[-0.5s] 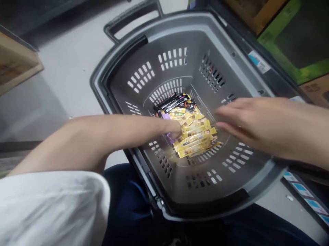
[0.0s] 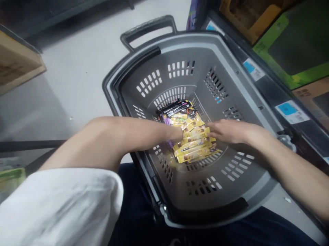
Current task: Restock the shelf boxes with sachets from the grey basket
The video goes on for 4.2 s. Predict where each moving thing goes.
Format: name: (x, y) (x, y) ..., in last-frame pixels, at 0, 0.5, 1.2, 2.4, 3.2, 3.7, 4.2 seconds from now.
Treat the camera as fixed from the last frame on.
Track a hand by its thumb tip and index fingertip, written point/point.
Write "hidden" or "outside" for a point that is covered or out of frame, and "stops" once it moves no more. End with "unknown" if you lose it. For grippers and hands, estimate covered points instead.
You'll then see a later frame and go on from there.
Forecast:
purple milk tea sachet: hidden (189, 139) (232, 76) (243, 66) (245, 66) (252, 56) (252, 66)

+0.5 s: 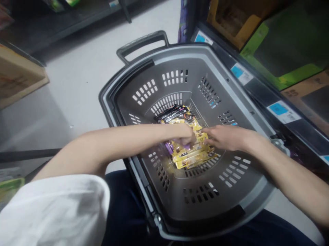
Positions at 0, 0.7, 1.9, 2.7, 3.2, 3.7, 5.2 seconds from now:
purple milk tea sachet: (186, 144) (220, 84) (229, 75) (232, 75) (236, 66) (238, 75) (234, 73)
left hand: (196, 146)/(198, 143) (210, 84)/(203, 76) (236, 91)/(221, 100) (236, 90)/(222, 89) (238, 81)/(227, 81) (231, 86)/(235, 87) (228, 87)/(231, 84)
right hand: (206, 141)/(204, 137) (236, 77)/(234, 77) (233, 87)/(234, 79) (234, 83)/(242, 80) (234, 82)/(238, 78) (231, 86)/(245, 80) (228, 89)/(233, 75)

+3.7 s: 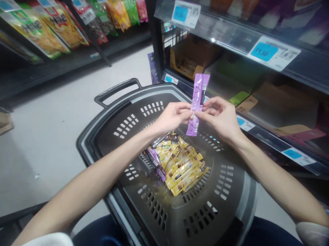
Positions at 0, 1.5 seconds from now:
right hand: (194, 114)/(204, 107) (192, 116)/(195, 105)

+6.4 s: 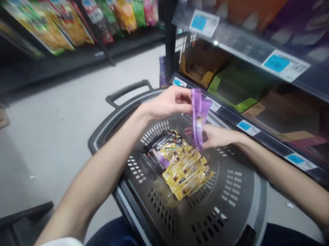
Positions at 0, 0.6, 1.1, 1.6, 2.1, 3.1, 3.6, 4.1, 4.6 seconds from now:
purple milk tea sachet: (196, 118) (174, 69) (190, 89) (206, 112) (210, 115) (209, 118) (210, 117) (209, 112) (214, 112)
purple milk tea sachet: (203, 118) (202, 84) (210, 121) (223, 127) (225, 122) (225, 123) (225, 122) (226, 124) (224, 122)
left hand: (200, 112)/(200, 106) (170, 59)/(162, 57) (178, 81)/(180, 98) (206, 117)/(210, 119) (212, 122)/(206, 118) (213, 126)/(206, 122) (211, 124)/(207, 121) (206, 116)/(210, 114) (215, 115)/(216, 116)
right hand: (198, 151)/(189, 136) (218, 98)/(211, 103) (224, 99)/(223, 105) (219, 101)/(224, 108) (216, 103)/(218, 101) (216, 102)/(216, 104) (221, 98)/(220, 105) (226, 98)/(218, 102) (215, 104)/(215, 108)

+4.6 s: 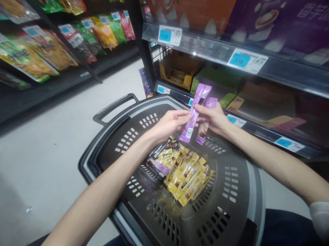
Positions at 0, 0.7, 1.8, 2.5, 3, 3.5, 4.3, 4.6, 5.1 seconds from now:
purple milk tea sachet: (195, 113) (195, 103) (194, 102) (184, 110) (182, 118) (170, 111) (170, 110) (172, 112) (175, 110)
purple milk tea sachet: (206, 121) (201, 128) (201, 128) (198, 132) (201, 118) (189, 99) (190, 100) (192, 102) (196, 105)
left hand: (196, 115)/(199, 116) (178, 111)/(176, 102) (176, 111)/(174, 102) (192, 108)/(187, 119) (200, 135)/(195, 132) (193, 117)/(189, 115) (190, 114)/(182, 116) (191, 115)/(182, 116) (193, 116)/(191, 112)
right hand: (193, 106)/(197, 109) (194, 102)/(204, 108) (193, 102)/(204, 107) (188, 109)/(187, 106) (208, 85)/(193, 91) (189, 109)/(186, 105) (190, 106)/(186, 104) (195, 100)/(189, 101) (190, 108)/(196, 106)

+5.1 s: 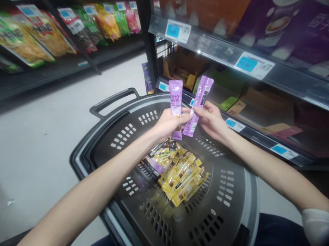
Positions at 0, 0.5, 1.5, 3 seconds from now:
purple milk tea sachet: (176, 109) (167, 99) (172, 106) (272, 186)
purple milk tea sachet: (198, 106) (184, 115) (193, 108) (267, 183)
left hand: (195, 116)/(193, 112) (177, 117)/(175, 113) (186, 108)/(180, 116) unknown
right hand: (193, 108)/(199, 107) (182, 121)/(183, 119) (188, 116)/(192, 115) (269, 178)/(263, 171)

